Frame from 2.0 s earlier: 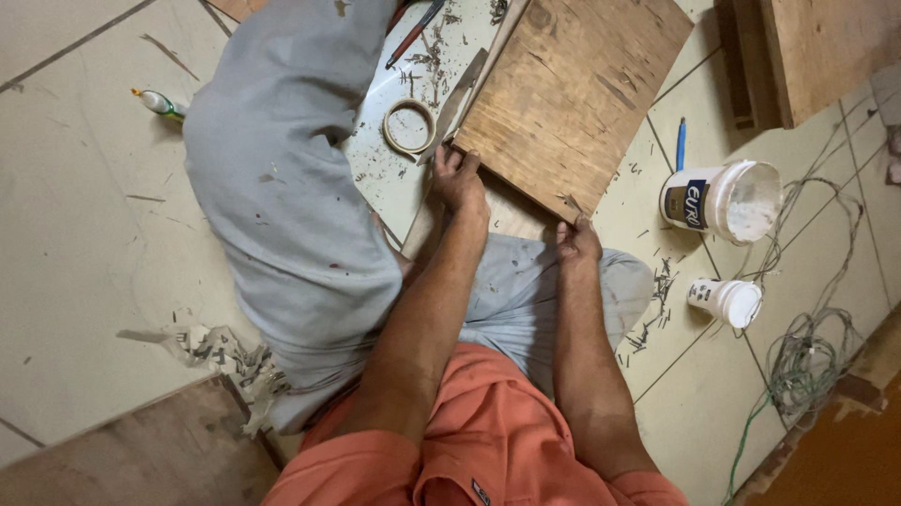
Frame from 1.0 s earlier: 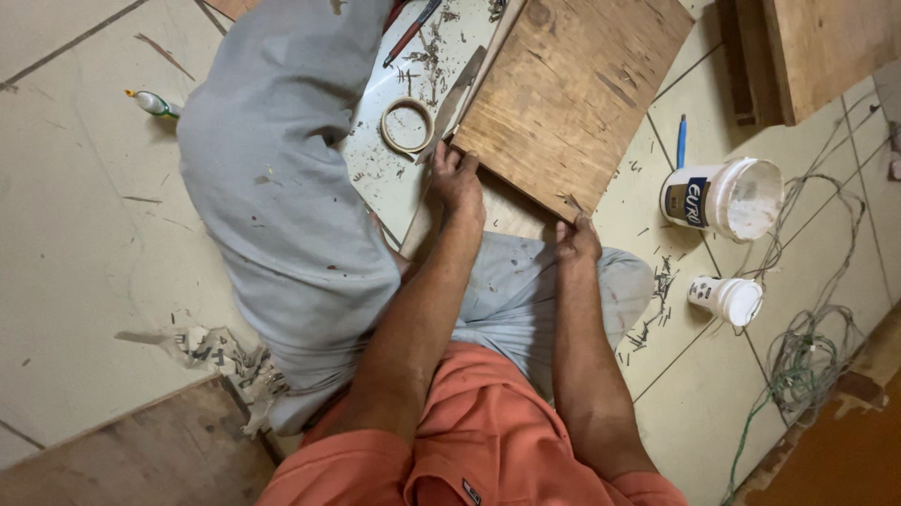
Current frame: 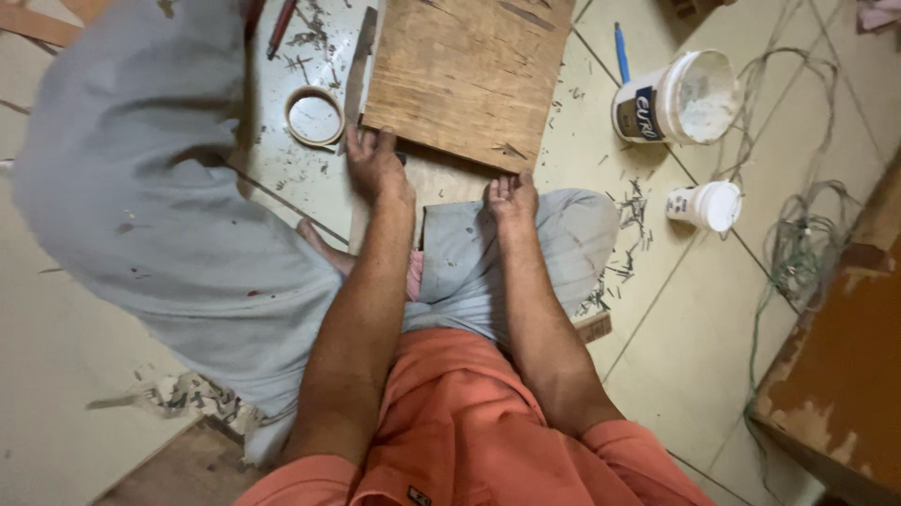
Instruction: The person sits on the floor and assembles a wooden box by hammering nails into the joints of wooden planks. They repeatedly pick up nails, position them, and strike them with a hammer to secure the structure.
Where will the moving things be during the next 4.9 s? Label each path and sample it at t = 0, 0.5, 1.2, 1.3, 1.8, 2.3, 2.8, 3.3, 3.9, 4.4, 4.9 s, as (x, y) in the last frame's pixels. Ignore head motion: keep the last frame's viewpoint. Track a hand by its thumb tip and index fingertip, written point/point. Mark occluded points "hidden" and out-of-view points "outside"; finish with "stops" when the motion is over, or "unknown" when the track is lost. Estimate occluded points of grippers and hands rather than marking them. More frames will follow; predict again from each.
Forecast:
wide plywood board: (469, 70) (471, 63) (477, 58) (478, 56) (480, 52) (479, 54) (480, 53) (481, 54) (493, 73) (479, 78) (485, 66)
left hand: (388, 118)/(346, 113) (394, 129)/(365, 113) (403, 117)/(387, 104) (403, 118)/(386, 107) (382, 126)/(347, 109) (379, 118)/(364, 99) (381, 120)/(368, 104) (381, 117)/(368, 98) (369, 115)/(373, 104) (314, 118)/(321, 100) (338, 134)/(328, 112)
right hand: (533, 155)/(522, 152) (533, 156)/(524, 156) (536, 154)/(523, 150) (537, 155)/(523, 151) (530, 157)/(528, 139) (528, 160)/(533, 147) (529, 162)/(532, 150) (529, 159)/(535, 144) (510, 211)/(523, 192) (574, 308)/(578, 304) (557, 292)/(558, 298)

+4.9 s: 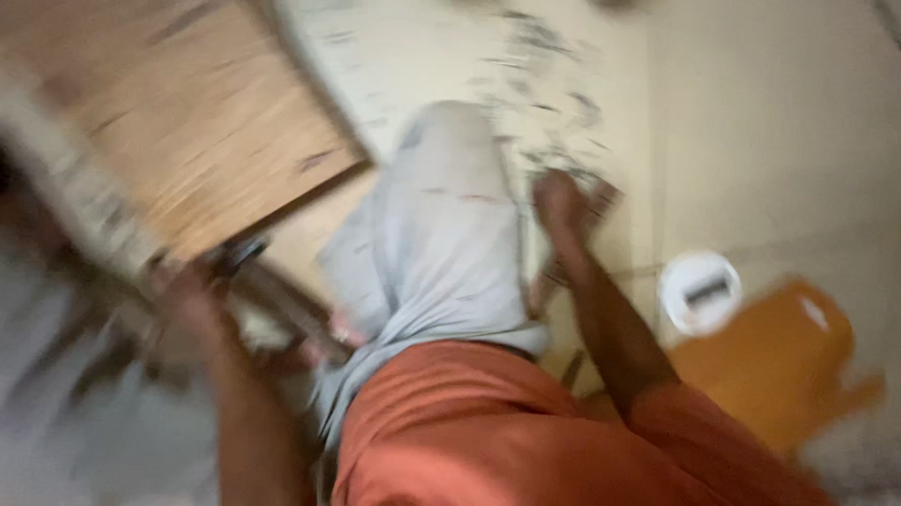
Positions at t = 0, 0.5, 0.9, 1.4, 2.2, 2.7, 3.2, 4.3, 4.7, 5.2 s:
wide plywood board: (190, 112) (146, 125) (146, 125) (146, 125) (87, 112) (103, 97) (98, 102) (94, 100) (84, 104) (79, 110)
hammer with dark wooden handle: (289, 299) (298, 304) (317, 293) stops
small metal nail: hidden hidden (308, 226) (261, 236) hidden hidden hidden hidden hidden hidden
left hand: (201, 255)/(181, 244) (298, 274)/(265, 248) (302, 239)/(305, 223) (255, 233)/(260, 224) (212, 231)/(222, 217) (213, 229)/(220, 215) (211, 226)/(218, 215) (220, 222)/(228, 208) (224, 226)/(228, 213) (208, 231)/(201, 210)
right hand: (537, 177)/(545, 180) (553, 134)/(553, 134) (319, 212)/(321, 214) (245, 227)/(246, 231) (164, 224)/(146, 222) (164, 232)/(166, 219) (155, 247)/(172, 227) (159, 242)/(165, 230) (156, 254)/(169, 240) (157, 259)/(165, 245)

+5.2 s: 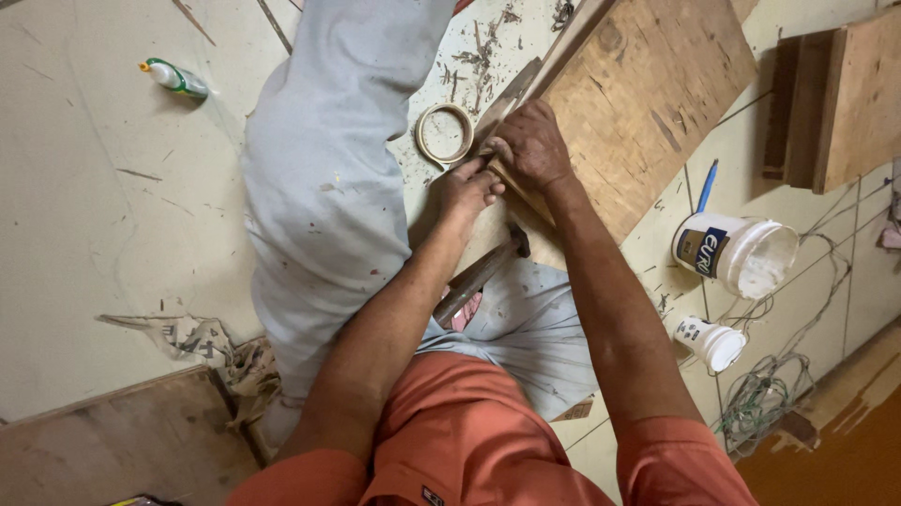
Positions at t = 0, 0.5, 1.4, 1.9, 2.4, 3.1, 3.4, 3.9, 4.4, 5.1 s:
wide plywood board: (636, 103) (638, 104) (638, 118) (638, 120) (642, 126) (627, 157) (626, 169) (622, 155) (625, 161) (629, 151)
left hand: (500, 166)/(501, 145) (505, 168)/(503, 144) (498, 174)/(488, 148) (493, 173)/(485, 148) (484, 174)/(479, 155) (482, 173)/(482, 139) (476, 171)/(491, 148) (471, 164)/(489, 137) (479, 161)/(493, 140) (483, 174)/(485, 139)
right hand: (479, 138)/(485, 136) (480, 139)/(483, 136) (490, 132)/(491, 134) (494, 135)/(496, 134) (493, 134)/(495, 135) (529, 137)/(529, 124) (504, 169)/(517, 139) (588, 249)/(600, 239) (580, 224)/(586, 209) (502, 170)/(511, 150)

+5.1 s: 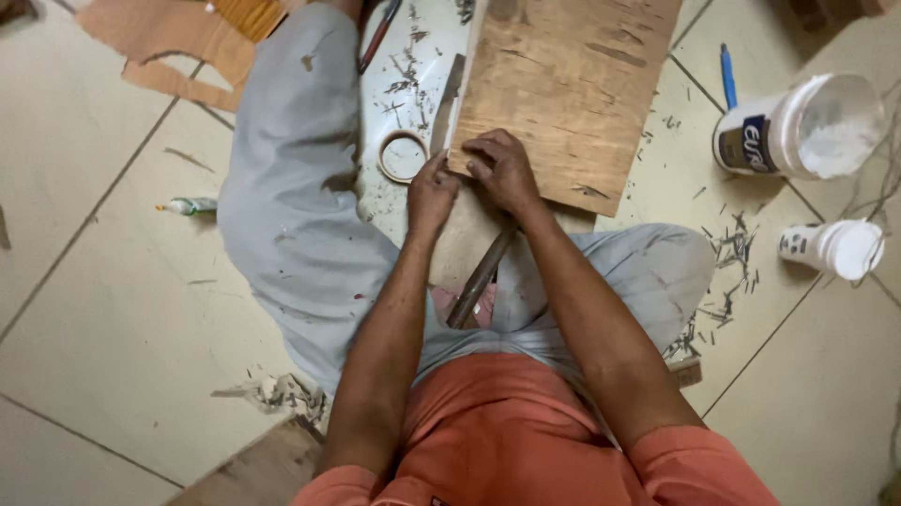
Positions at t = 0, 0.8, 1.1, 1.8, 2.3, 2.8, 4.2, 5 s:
hammer with dark wooden handle: (486, 267) (486, 267) (486, 267) (489, 269) (490, 261) (442, 249) (437, 198) (447, 198)
left hand: (455, 175)/(446, 145) (467, 189)/(445, 156) (484, 251)/(473, 223) (500, 276)/(491, 256) (498, 276)/(489, 255) (450, 297)/(424, 249) (434, 248)/(426, 229) (443, 257)/(437, 233)
right hand: (467, 164)/(465, 143) (465, 159)/(469, 153) (472, 151)/(474, 144) (476, 154)/(475, 149) (477, 155)/(476, 149) (474, 158)/(474, 152) (461, 163)/(463, 158) (492, 135)/(494, 111)

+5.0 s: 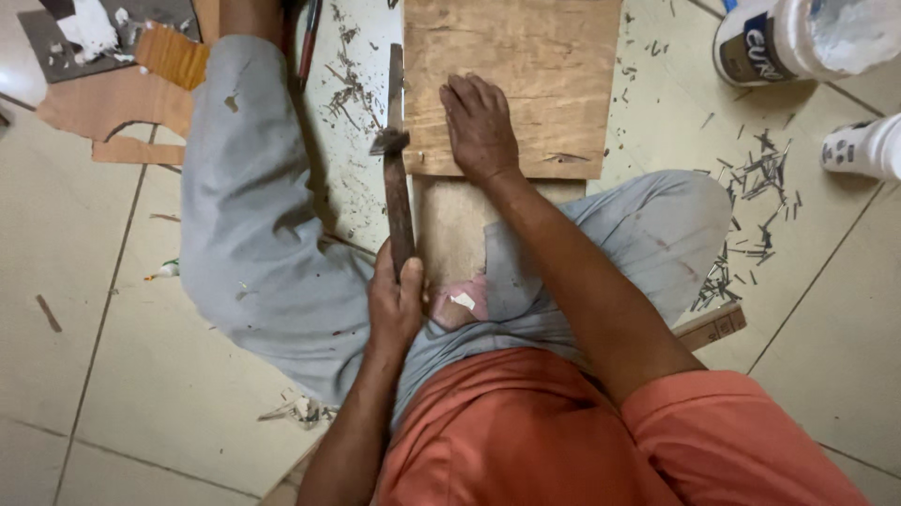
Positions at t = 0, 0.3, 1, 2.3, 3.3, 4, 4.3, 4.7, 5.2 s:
hammer with dark wooden handle: (398, 205) (398, 214) (297, 223) (325, 194) (281, 404) (377, 195) (378, 280) (446, 242) (454, 266)
left hand: (414, 263)/(408, 236) (410, 253)/(404, 236) (376, 274)/(370, 269) (399, 280)/(399, 285) (354, 306)/(355, 307) (397, 263)/(399, 268) (421, 302)/(403, 287) (450, 292)/(432, 285) (458, 292)/(455, 298)
right hand: (450, 115)/(446, 87) (448, 118)/(444, 92) (445, 117)/(441, 89) (446, 122)/(440, 93) (447, 123)/(441, 94) (442, 122)/(436, 93) (454, 134)/(450, 106) (571, 298)/(566, 288) (683, 305)/(697, 299)

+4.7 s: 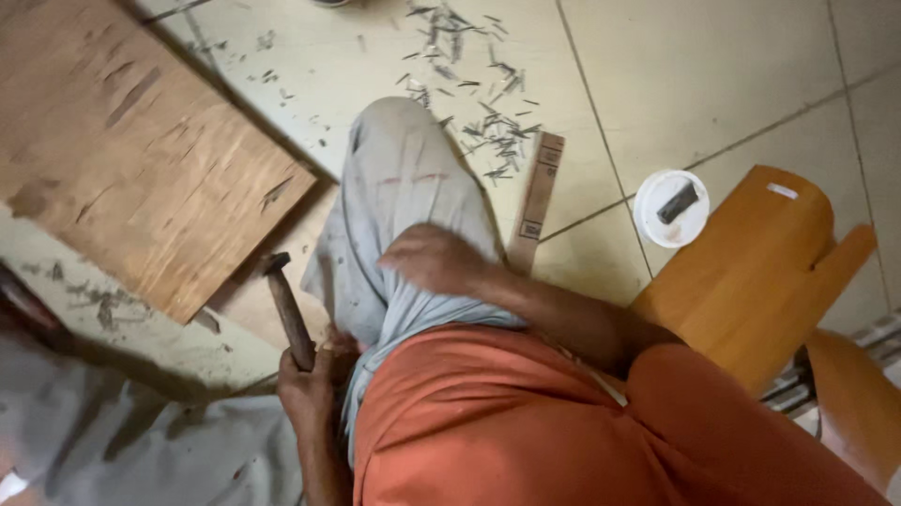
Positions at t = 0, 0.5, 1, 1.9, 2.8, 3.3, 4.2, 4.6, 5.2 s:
hammer with dark wooden handle: (291, 316) (319, 323) (317, 320) (322, 306) (334, 308) stops
small metal nail: hidden hidden (502, 153) (472, 149) (315, 268) (346, 249) (342, 256) stops
left hand: (329, 346)/(317, 354) (338, 339)/(344, 343) (339, 336)/(346, 342) (332, 320)/(319, 326) (254, 278)/(255, 270) (213, 278)/(202, 278) (204, 290)/(186, 303) stops
right hand: (394, 265)/(384, 262) (512, 164)/(515, 150) (506, 157)/(507, 152) (479, 150)/(472, 146) (319, 263)/(318, 266) (345, 245)/(341, 246) (344, 251)/(341, 255) stops

